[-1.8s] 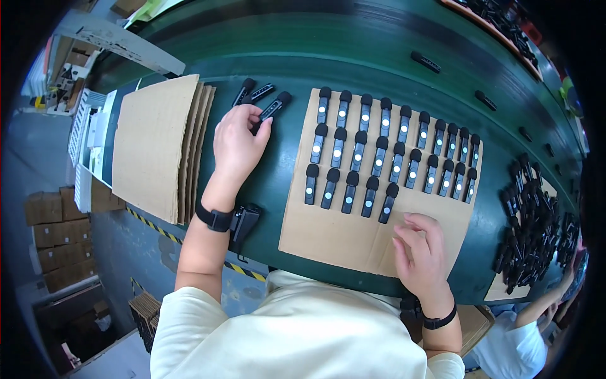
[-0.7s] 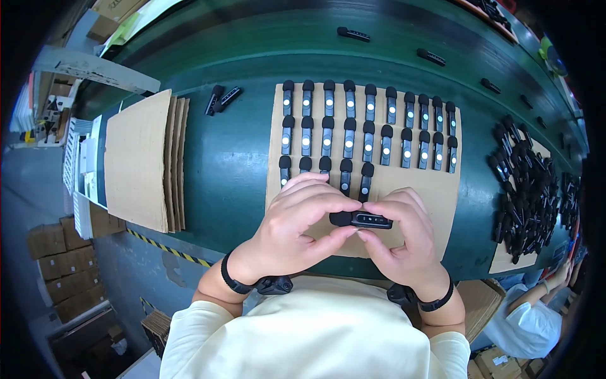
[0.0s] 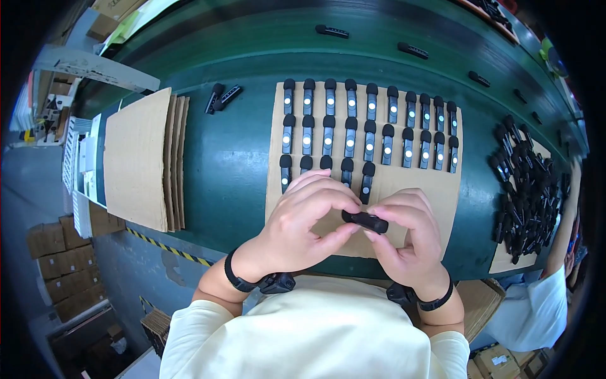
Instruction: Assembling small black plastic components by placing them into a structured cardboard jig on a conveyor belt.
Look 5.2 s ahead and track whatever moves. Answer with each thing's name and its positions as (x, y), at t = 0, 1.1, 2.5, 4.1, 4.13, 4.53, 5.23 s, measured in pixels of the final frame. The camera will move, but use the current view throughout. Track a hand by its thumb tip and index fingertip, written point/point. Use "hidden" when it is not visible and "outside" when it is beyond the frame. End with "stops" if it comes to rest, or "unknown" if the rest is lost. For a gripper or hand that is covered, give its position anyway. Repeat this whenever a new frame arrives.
black clip-on microphone: (365, 221) (390, 187) stops
black clip-on microphone: (332, 32) (332, 32) (363, 214) (406, 183) stops
black clip-on microphone: (413, 50) (413, 50) (413, 50) (413, 50) (413, 50) (270, 37) (410, 177)
left hand: (351, 227)/(354, 208) (271, 50)/(267, 47) (345, 226)/(349, 208) (251, 83)/(248, 81) (253, 78)/(249, 76) (258, 39)/(256, 30) (373, 153)/(379, 136)
right hand: (370, 227)/(377, 211) (392, 214)/(393, 201) (357, 226)/(363, 205) (406, 214)/(406, 203) (406, 214)/(407, 203) (418, 219)/(417, 205) (399, 190)/(406, 164)

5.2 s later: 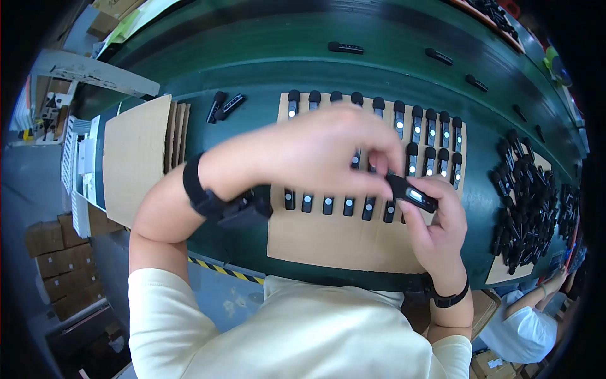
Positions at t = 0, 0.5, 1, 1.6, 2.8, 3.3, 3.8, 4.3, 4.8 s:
black clip-on microphone: (412, 193) (444, 211) (425, 223) (403, 250) (414, 244) (410, 251) (443, 218) (436, 210) (436, 202)
black clip-on microphone: (346, 47) (322, 44) (337, 150) (347, 243) (362, 239) (401, 248) (433, 210) (423, 202) (425, 195)
left hand: (378, 174)/(384, 156) (310, 44)/(310, 34) (318, 157)/(329, 129) (338, 248)/(340, 225) (349, 240)/(361, 227) (380, 248)/(398, 235) (422, 243)/(433, 234) (414, 239)/(422, 229) (414, 235)/(422, 227)
right hand: (401, 208)/(410, 183) (433, 220)/(446, 201) (413, 231)/(426, 212) (392, 254)/(403, 237) (407, 251)/(415, 240) (403, 252)/(414, 243) (440, 236)/(447, 234) (434, 235)/(438, 231) (434, 226)/(437, 221)

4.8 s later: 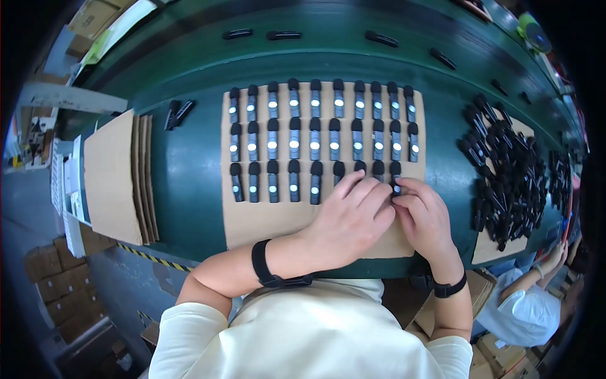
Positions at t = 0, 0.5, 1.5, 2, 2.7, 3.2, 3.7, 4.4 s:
black clip-on microphone: (237, 34) (237, 34) (332, 214) (330, 218) (371, 207) (414, 199) (414, 182) (411, 181)
black clip-on microphone: (284, 35) (284, 35) (284, 35) (284, 35) (284, 35) (284, 35) (284, 35) (192, 49)
left hand: (374, 217)/(382, 207) (217, 54)/(215, 47) (292, 221)/(289, 202) (298, 229)/(292, 212) (272, 205)/(268, 197) (218, 169)/(213, 166) (198, 125)/(195, 120) (187, 60)/(185, 50)
right hand: (400, 207)/(401, 200) (407, 214)/(409, 199) (309, 226)/(306, 201) (317, 228)/(317, 211) (371, 218)/(378, 205) (415, 221)/(420, 217) (417, 208)/(419, 199) (399, 216)/(399, 201)

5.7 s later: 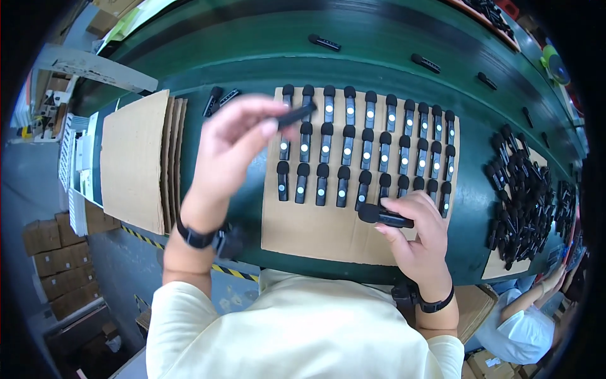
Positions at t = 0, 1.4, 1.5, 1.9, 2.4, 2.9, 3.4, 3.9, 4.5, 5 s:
black clip-on microphone: (385, 217) (384, 234) (385, 234) (384, 235) (353, 241) (311, 245) (299, 227) (299, 216) (298, 222) (298, 222)
black clip-on microphone: (292, 116) (326, 231) (327, 231) (327, 230) (331, 236) (288, 241) (283, 225) (284, 213) (281, 220) (281, 220)
black clip-on microphone: (325, 43) (325, 43) (325, 43) (325, 43) (325, 43) (325, 43) (325, 43) (325, 43) (207, 51) (257, 33)
black clip-on microphone: (426, 63) (426, 63) (426, 63) (426, 63) (426, 63) (426, 63) (426, 63) (426, 63) (426, 63) (266, 43)
left hand: (275, 124)/(285, 105) (325, 240)/(329, 219) (326, 241)/(329, 221) (325, 237)/(332, 221) (325, 240)/(331, 226) (289, 245)/(291, 237) (282, 249)/(284, 244) (284, 238)/(284, 229) (220, 50)/(212, 48) (258, 46)/(256, 38)
right hand: (375, 226)/(386, 206) (372, 243)/(381, 223) (372, 244)/(381, 225) (380, 241)/(385, 227) (361, 243)/(360, 233) (325, 250)/(325, 243) (311, 250)/(304, 243) (312, 242)/(302, 233) (382, 244)/(382, 232) (414, 232)/(418, 217)

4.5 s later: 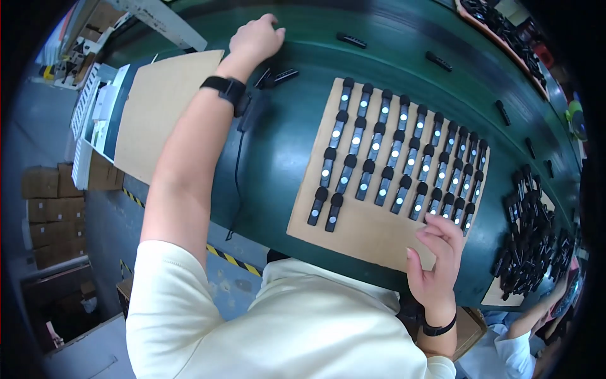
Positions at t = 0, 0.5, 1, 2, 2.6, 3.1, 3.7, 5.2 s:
black clip-on microphone: (275, 25) (320, 26) (310, 29) hidden hidden (267, 97) stops
black clip-on microphone: (352, 40) (337, 35) (324, 33) (275, 102) stops
black clip-on microphone: (438, 61) (438, 61) (438, 61) (438, 61) (374, 27) (405, 218) (397, 240) (355, 216)
left hand: (284, 29)/(274, 25) (318, 37)/(316, 28) (317, 47)/(309, 39) (331, 54)/(327, 39) (357, 32)/(357, 26) (374, 222)/(385, 200) (376, 244)/(386, 223) (291, 162)/(290, 155)
right hand: (411, 249)/(418, 235) (437, 244)/(446, 230) (436, 249)/(445, 234) (439, 251)/(446, 238) (439, 246)/(446, 232) (401, 235)/(417, 211) (391, 244)/(406, 230) (356, 244)/(355, 236)

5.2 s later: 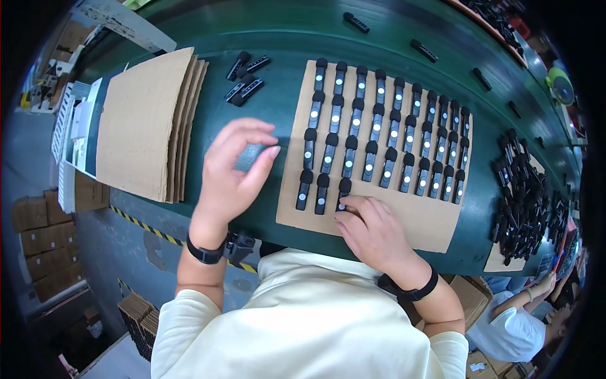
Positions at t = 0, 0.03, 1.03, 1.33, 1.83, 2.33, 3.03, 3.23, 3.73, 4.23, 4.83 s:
black clip-on microphone: (356, 22) (356, 22) (327, 22) (333, 10) (331, 177) (355, 216) (358, 215) (356, 212) (364, 206) (374, 223) (360, 205)
black clip-on microphone: (424, 50) (424, 50) (395, 39) (401, 35) (428, 203) (417, 224) (418, 217) (416, 216) (413, 213) (394, 223) (381, 213)
left hand: (270, 148)/(268, 140) (272, 141)/(269, 133) (322, 26)/(325, 18) (335, 17)/(334, 10) (331, 192)/(334, 165) (347, 227)/(359, 203) (352, 227)/(361, 205) (355, 223)/(366, 199) (356, 211)/(369, 199) (358, 226)/(372, 217) (347, 238)/(352, 232)
right hand: (348, 225)/(346, 216) (349, 224)/(348, 215) (401, 47)/(404, 39) (406, 46)/(404, 38) (412, 218)/(422, 196) (399, 231)/(412, 215) (400, 227)/(411, 211) (399, 226)/(409, 210) (405, 225)/(415, 214) (384, 230)/(393, 217) (379, 240)/(379, 236)

